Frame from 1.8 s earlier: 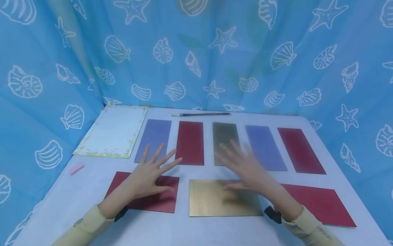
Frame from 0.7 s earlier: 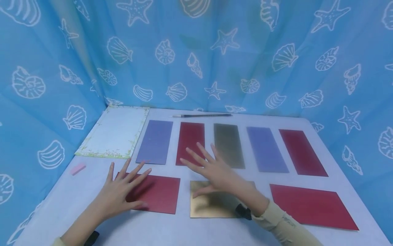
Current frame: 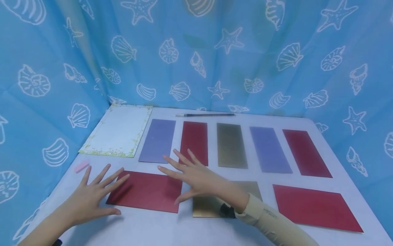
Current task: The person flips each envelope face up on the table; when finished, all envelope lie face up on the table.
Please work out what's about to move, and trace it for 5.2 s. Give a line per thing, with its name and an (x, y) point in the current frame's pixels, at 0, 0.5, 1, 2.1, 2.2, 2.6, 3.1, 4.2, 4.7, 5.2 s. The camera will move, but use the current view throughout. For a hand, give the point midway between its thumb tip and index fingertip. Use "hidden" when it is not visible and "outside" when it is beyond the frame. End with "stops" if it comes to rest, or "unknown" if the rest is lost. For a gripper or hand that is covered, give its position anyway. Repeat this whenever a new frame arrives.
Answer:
red envelope: (147, 191) (147, 191) (147, 190) (148, 190) (147, 189) (147, 185) (147, 181) (144, 186) (145, 189) (146, 191)
left hand: (133, 191) (124, 194) (126, 194) (123, 195) (121, 194) (119, 186) (115, 176) (118, 169) (124, 170) (128, 172)
right hand: (171, 183) (169, 197) (172, 206) (173, 204) (174, 202) (176, 192) (178, 178) (175, 171) (177, 173) (177, 176)

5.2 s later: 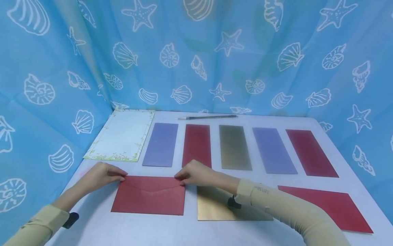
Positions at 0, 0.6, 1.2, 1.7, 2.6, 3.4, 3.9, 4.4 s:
left hand: (132, 176) (134, 179) (130, 206) (129, 209) (138, 198) (171, 196) (187, 196) (197, 202)
right hand: (181, 179) (182, 178) (187, 202) (185, 208) (195, 198) (220, 198) (237, 201) (249, 200)

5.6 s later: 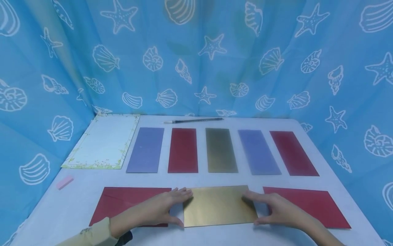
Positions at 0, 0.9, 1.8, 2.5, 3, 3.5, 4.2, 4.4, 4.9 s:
gold envelope: (219, 206) (219, 207) (220, 207) (220, 195) (220, 195) (219, 199) (216, 201) (216, 202) (215, 205)
left hand: (193, 206) (193, 210) (193, 213) (190, 198) (189, 187) (188, 183) (189, 181) (189, 182) (189, 185)
right hand: (247, 205) (246, 208) (254, 206) (254, 193) (255, 183) (251, 184) (243, 186) (242, 187) (240, 190)

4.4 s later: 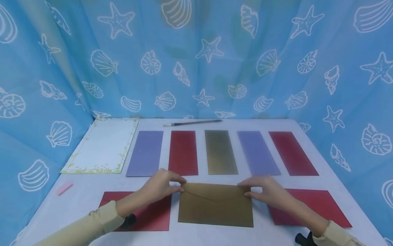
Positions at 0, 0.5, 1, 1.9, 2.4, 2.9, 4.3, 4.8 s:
left hand: (189, 185) (189, 187) (188, 185) (189, 216) (189, 221) (197, 215) (273, 214) (284, 214)
right hand: (242, 188) (240, 192) (241, 191) (244, 212) (244, 212) (249, 207) (303, 206) (317, 207)

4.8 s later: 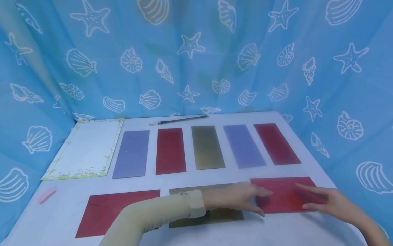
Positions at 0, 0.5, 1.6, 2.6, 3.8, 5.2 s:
red envelope: (287, 195) (287, 195) (287, 196) (289, 186) (284, 187) (281, 198)
left hand: (268, 202) (267, 199) (262, 207) (260, 182) (255, 171) (250, 181)
right hand: (298, 193) (301, 194) (303, 199) (318, 181) (310, 173) (299, 184)

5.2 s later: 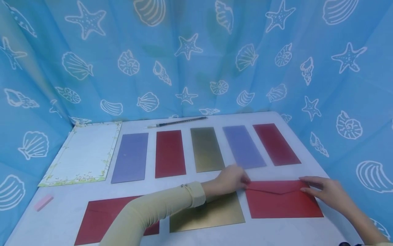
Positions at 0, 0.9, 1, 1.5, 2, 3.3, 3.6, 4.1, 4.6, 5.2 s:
left hand: (250, 182) (256, 208) (255, 211) (255, 216) (254, 210) (274, 169) (278, 167) (277, 165) (276, 163) (277, 158)
right hand: (299, 184) (301, 197) (300, 201) (299, 207) (306, 200) (303, 163) (301, 159) (296, 158) stops

